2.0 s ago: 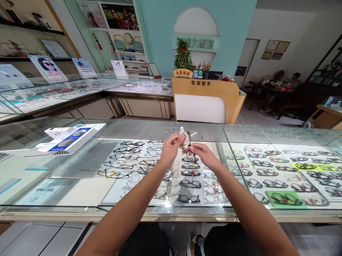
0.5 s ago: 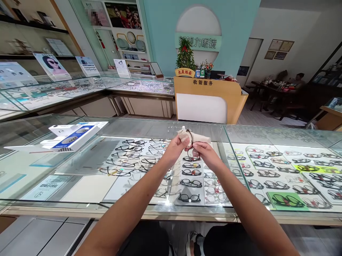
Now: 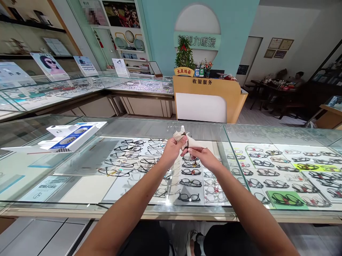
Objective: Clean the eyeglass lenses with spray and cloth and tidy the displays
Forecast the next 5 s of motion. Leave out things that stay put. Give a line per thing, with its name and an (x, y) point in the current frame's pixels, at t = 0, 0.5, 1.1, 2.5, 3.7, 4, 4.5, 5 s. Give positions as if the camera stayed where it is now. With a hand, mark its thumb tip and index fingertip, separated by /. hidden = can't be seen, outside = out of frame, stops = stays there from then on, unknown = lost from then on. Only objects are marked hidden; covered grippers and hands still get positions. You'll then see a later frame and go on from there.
dark brown framed eyeglasses: (187, 144) (191, 143) (188, 145) (202, 136) (196, 137) stops
beige cleaning cloth: (185, 139) (190, 136) (186, 139) (187, 141) (193, 147) (194, 147) (194, 149) (192, 150)
left hand: (188, 136)/(185, 146) (182, 133)/(189, 142) (186, 136)/(187, 144) (186, 135)/(191, 140) (196, 143)/(199, 142) (195, 143)/(198, 141) (196, 146)/(199, 141) (195, 142)/(196, 144)
right hand: (188, 149)/(183, 155) (195, 143)/(189, 148) (189, 148)/(184, 156) (204, 136)/(197, 139) (194, 141)/(192, 141) (197, 138)/(191, 141) (197, 138)/(192, 140) (196, 140)/(195, 143)

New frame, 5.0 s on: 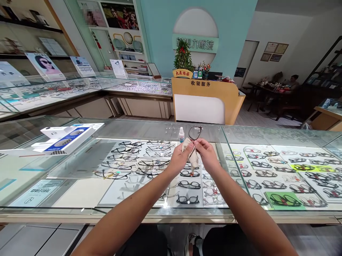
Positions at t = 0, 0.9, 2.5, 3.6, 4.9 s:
dark brown framed eyeglasses: (194, 140) (196, 140) (199, 137) (200, 147) (191, 97)
beige cleaning cloth: (191, 152) (195, 152) hidden (214, 180) (214, 180)
right hand: (195, 141)/(194, 144) (198, 139)/(196, 143) (202, 137)/(201, 139) (200, 144)/(201, 152) (207, 112)/(219, 90)

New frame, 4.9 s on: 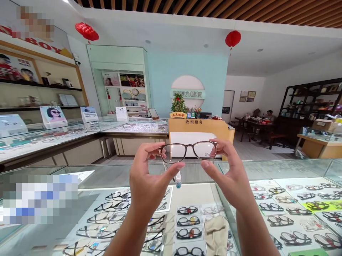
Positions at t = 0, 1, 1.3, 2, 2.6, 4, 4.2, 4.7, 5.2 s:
dark brown framed eyeglasses: (189, 151) (191, 150) (191, 149) (192, 149) (193, 148) (194, 180) (194, 181) (197, 187) (194, 191)
left hand: (182, 161)/(165, 145) (184, 159)/(168, 142) (185, 160)/(167, 143) (184, 158)/(169, 140) (186, 157)/(172, 139) (189, 188)/(181, 174) (189, 187)/(180, 174) (192, 193)/(189, 176) (191, 195)/(188, 176)
right hand: (203, 162)/(210, 143) (203, 160)/(212, 141) (203, 159)/(211, 139) (206, 157)/(215, 139) (206, 156)/(215, 140) (210, 175)/(209, 174) (210, 175)/(208, 174) (200, 187)/(200, 190) (197, 190)/(197, 193)

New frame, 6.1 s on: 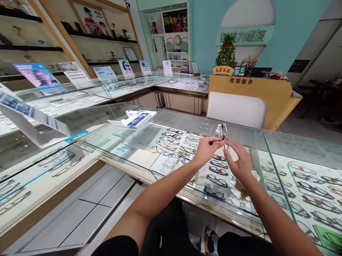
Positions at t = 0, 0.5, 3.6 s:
dark brown framed eyeglasses: (223, 135) (159, 130) (148, 136)
left hand: (227, 142)/(224, 142) (154, 134)/(154, 133) (138, 193)/(140, 194)
right hand: (226, 150)/(224, 143) (231, 146)/(231, 150) (201, 178)/(209, 186)

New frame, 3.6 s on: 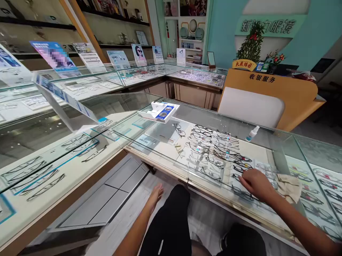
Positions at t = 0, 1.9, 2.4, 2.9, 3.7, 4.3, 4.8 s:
white display drawer with glass front: (159, 142) (131, 197) (137, 193) (149, 185) stops
small clear eyeglass stand: hidden hidden hidden hidden (228, 128) (230, 126) (234, 120)
left hand: (164, 182)/(165, 183) (129, 240)/(128, 242) unknown
right hand: (239, 177)/(246, 185) (241, 176)/(246, 181) (242, 176)/(245, 174) (241, 175)/(244, 171) stops

